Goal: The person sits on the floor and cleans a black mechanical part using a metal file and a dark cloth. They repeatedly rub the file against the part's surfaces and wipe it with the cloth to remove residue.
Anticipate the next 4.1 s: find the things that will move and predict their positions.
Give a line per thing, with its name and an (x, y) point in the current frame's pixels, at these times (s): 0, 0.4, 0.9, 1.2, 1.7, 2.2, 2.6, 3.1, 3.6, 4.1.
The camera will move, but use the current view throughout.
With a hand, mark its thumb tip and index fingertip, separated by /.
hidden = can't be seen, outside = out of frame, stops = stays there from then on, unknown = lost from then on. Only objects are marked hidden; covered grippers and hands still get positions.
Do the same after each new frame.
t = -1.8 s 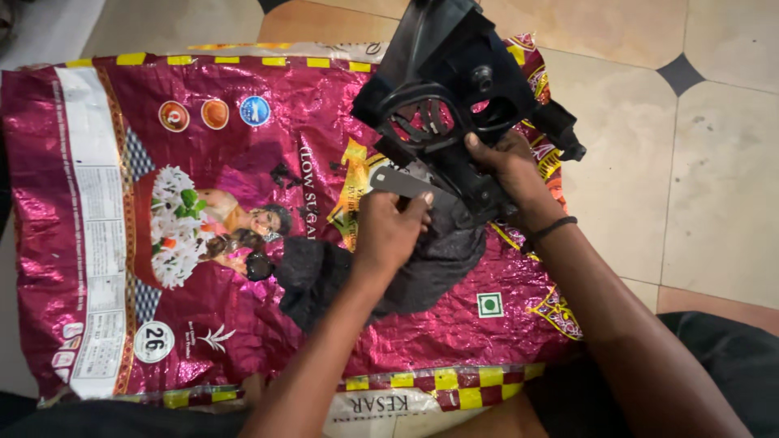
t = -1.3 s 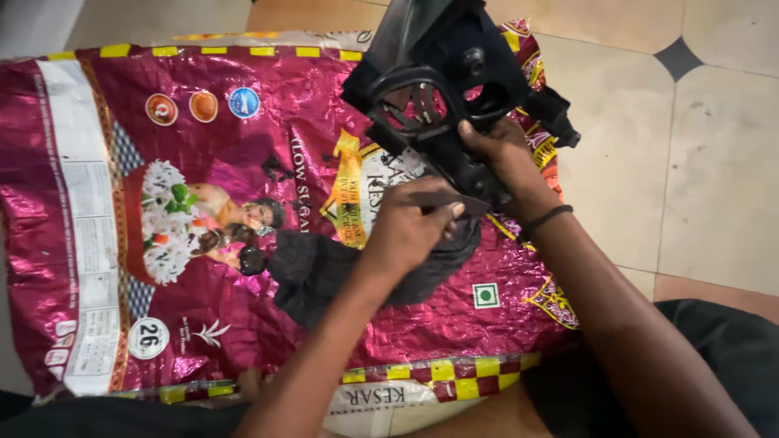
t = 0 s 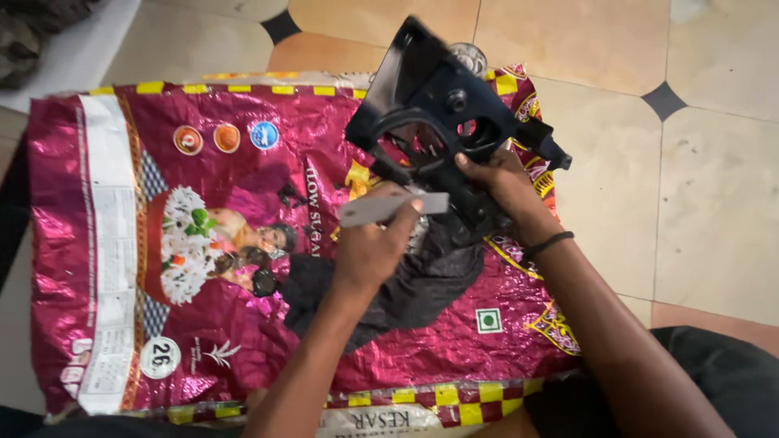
flat metal file blade: (393, 208) (431, 233) (434, 232) (436, 237) (440, 226) (428, 233) (425, 233) (425, 231) (410, 230) (424, 247)
left hand: (418, 202)/(415, 205) (452, 234)/(450, 227) (452, 237)/(448, 229) (456, 240)/(454, 231) (453, 222)/(457, 227) (440, 231)/(435, 231) (442, 230)/(439, 231) (438, 230)/(438, 236) (426, 222)/(417, 231) (435, 235)/(426, 239)
right hand: (459, 162)/(455, 166) (455, 163)/(453, 165) (456, 164)/(454, 161) (457, 165)/(455, 162) (456, 161)/(457, 160) (459, 164)/(459, 163) (455, 163)/(457, 165) (453, 162)/(474, 170) (453, 164)/(462, 157) (458, 159)/(461, 154)

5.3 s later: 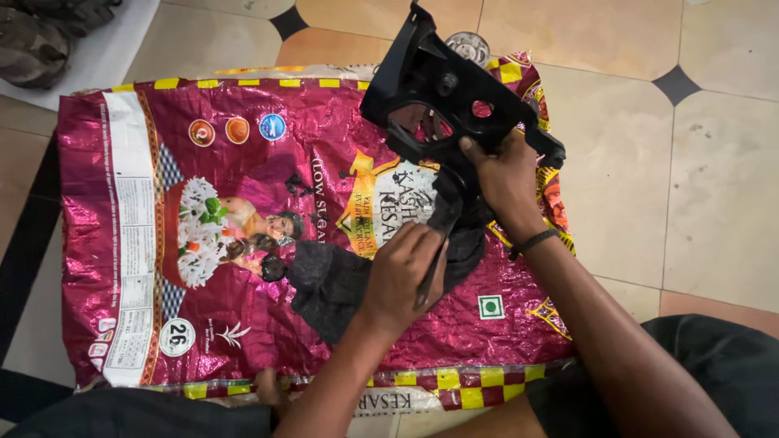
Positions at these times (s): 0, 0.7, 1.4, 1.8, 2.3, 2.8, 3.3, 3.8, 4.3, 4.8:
black mechanical bracket with holes: (453, 118) (448, 116) (453, 112) (451, 113) (455, 112) (451, 111) (454, 110) (451, 143) stops
flat metal file blade: (436, 258) (420, 217) (403, 215) (418, 212) (404, 209) (414, 216) (318, 167) (363, 179) (401, 193) (385, 202)
left hand: (442, 246)/(441, 241) (439, 222)/(431, 221) (427, 215)/(426, 221) (429, 216)/(423, 217) (425, 211)/(418, 220) (436, 219)/(430, 212) (343, 155)/(341, 158) (371, 176)/(367, 179) (410, 188)/(402, 192) (391, 198)/(390, 194)
right hand: (463, 142)/(479, 142) (459, 145)/(471, 135) (460, 140)/(465, 134) (458, 143)/(465, 143) (460, 139)/(463, 127) (457, 141)/(460, 134) (463, 137)/(464, 136) (463, 163)/(468, 152) (466, 162)/(477, 152) (461, 164)/(468, 140)

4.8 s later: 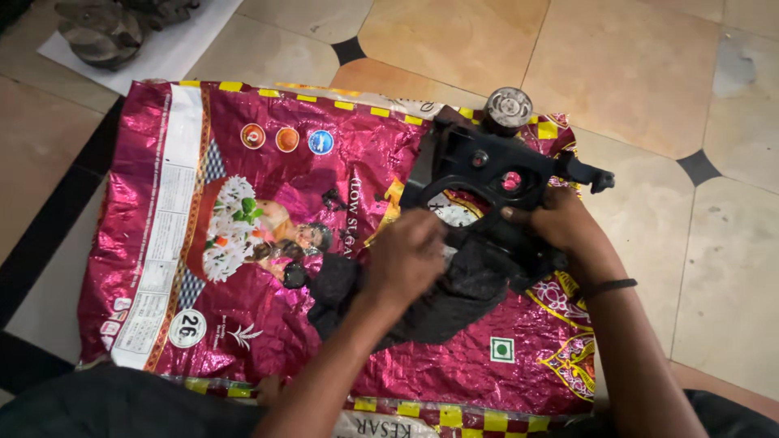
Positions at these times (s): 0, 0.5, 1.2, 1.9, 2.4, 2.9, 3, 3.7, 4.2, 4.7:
flat metal file blade: (431, 237) (428, 232) (432, 223) (424, 223) (437, 225) (423, 214) (421, 213) (411, 215) (398, 219) (384, 222)
left hand: (438, 235)/(437, 231) (441, 221)/(433, 222) (445, 223)/(439, 228) (445, 226)/(453, 231) (460, 223)/(468, 225) (444, 208)/(455, 214) (442, 206)/(451, 212) (429, 207)/(439, 218) (419, 212)/(427, 214) (404, 212)/(417, 217)
right hand: (504, 213)/(512, 191) (507, 210)/(512, 196) (508, 216)/(517, 210) (510, 216)/(519, 201) (510, 213)/(519, 203) (503, 213)/(514, 199) (504, 214)/(519, 206) (503, 213)/(514, 203) (504, 216)/(519, 212) (502, 215)/(503, 195)

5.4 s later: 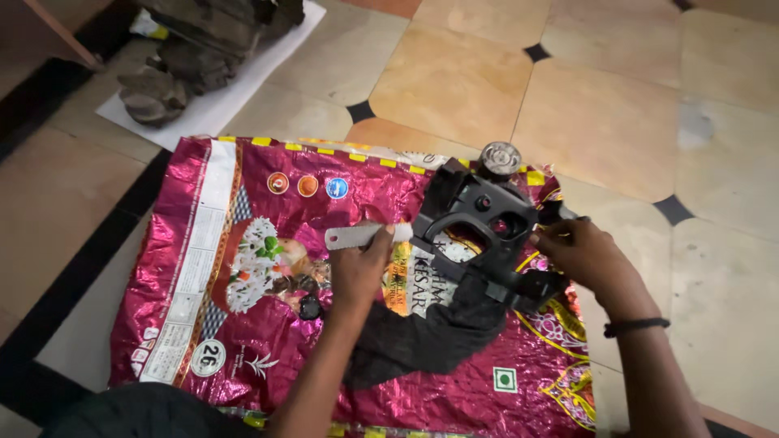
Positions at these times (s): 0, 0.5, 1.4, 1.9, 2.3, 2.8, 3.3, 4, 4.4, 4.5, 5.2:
black mechanical bracket with holes: (483, 234) (510, 252) (510, 252) (492, 235) (486, 226) (486, 228) (474, 230) (464, 233) stops
flat metal file blade: (369, 235) (374, 281) (367, 282) (413, 213) (413, 207) (427, 223) (429, 229) (410, 208) (406, 216) (415, 223) (408, 215)
left hand: (390, 229)/(391, 242) (397, 289)/(398, 292) (387, 280)/(389, 288) (429, 209)/(428, 210) (424, 205)/(426, 201) (436, 215)/(439, 203) (432, 215)/(430, 215) (420, 203)/(423, 213) (418, 205)/(416, 209) (425, 212)/(422, 208) (418, 211)/(413, 225)
right hand: (534, 240)/(548, 245) (474, 332)/(479, 315) (438, 331)/(449, 307) (523, 194)/(532, 158) (517, 213)/(513, 191) (509, 215)/(496, 195) (502, 224)/(487, 201) (494, 226)/(497, 214) stops

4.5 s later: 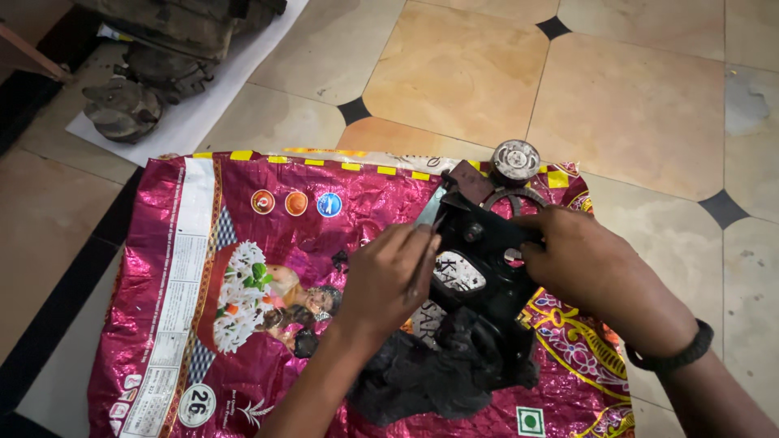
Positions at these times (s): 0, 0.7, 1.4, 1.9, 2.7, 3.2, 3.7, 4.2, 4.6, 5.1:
black mechanical bracket with holes: (484, 262) (481, 259) (469, 262) (469, 261) (474, 257) (470, 261) (478, 260) (513, 259) stops
flat metal file blade: (424, 255) (415, 243) (413, 239) (391, 233) (407, 238) (406, 241) (376, 227) (375, 231) (381, 335) (383, 348)
dark cloth: (428, 371) (428, 371) (428, 371) (428, 371) (428, 371) (428, 371) (428, 371) (426, 380) (441, 394) (438, 398)
left hand: (435, 242)/(431, 235) (427, 238)/(421, 255) (422, 230)/(415, 240) (404, 230)/(399, 249) (423, 236)/(426, 251) (416, 229)/(411, 237) (394, 226)/(403, 243) (385, 227)/(398, 250) (395, 332)/(401, 334) (403, 345)/(415, 355)
right hand: (530, 251)/(522, 237) (528, 251)/(523, 238) (524, 259)/(514, 240) (526, 250)/(520, 243) (523, 243)/(525, 231) (520, 249)/(514, 235) (525, 232)/(530, 211) (477, 360)/(466, 312) (481, 366)/(482, 351) (452, 368)/(463, 330)

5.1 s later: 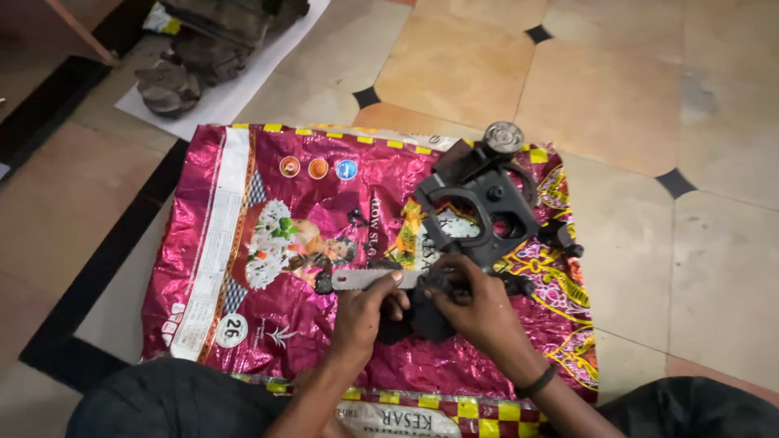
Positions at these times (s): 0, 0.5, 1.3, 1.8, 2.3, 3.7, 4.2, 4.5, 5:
black mechanical bracket with holes: (483, 219) (483, 219) (483, 219) (465, 219) (469, 217) (461, 221) stops
flat metal file blade: (377, 280) (358, 249) (349, 252) (359, 257) (417, 204) (413, 200) (408, 198) (404, 211) (376, 197)
dark cloth: (420, 309) (406, 296) (422, 300) stops
left hand: (393, 276)/(403, 286) (367, 245)/(375, 257) (359, 245)/(364, 253) (363, 250)/(370, 257) (430, 199)/(430, 189) (418, 192)/(413, 199) (411, 195)/(418, 210) (412, 196)/(406, 204) (381, 195)/(380, 214)
right hand: (432, 295)/(441, 267) (441, 278)/(437, 264) (438, 280)/(439, 248) (521, 232)/(520, 199) (514, 229)/(520, 199) (496, 229)/(480, 189) (496, 227)/(483, 191) (491, 233)/(479, 192) (512, 223)/(490, 197)

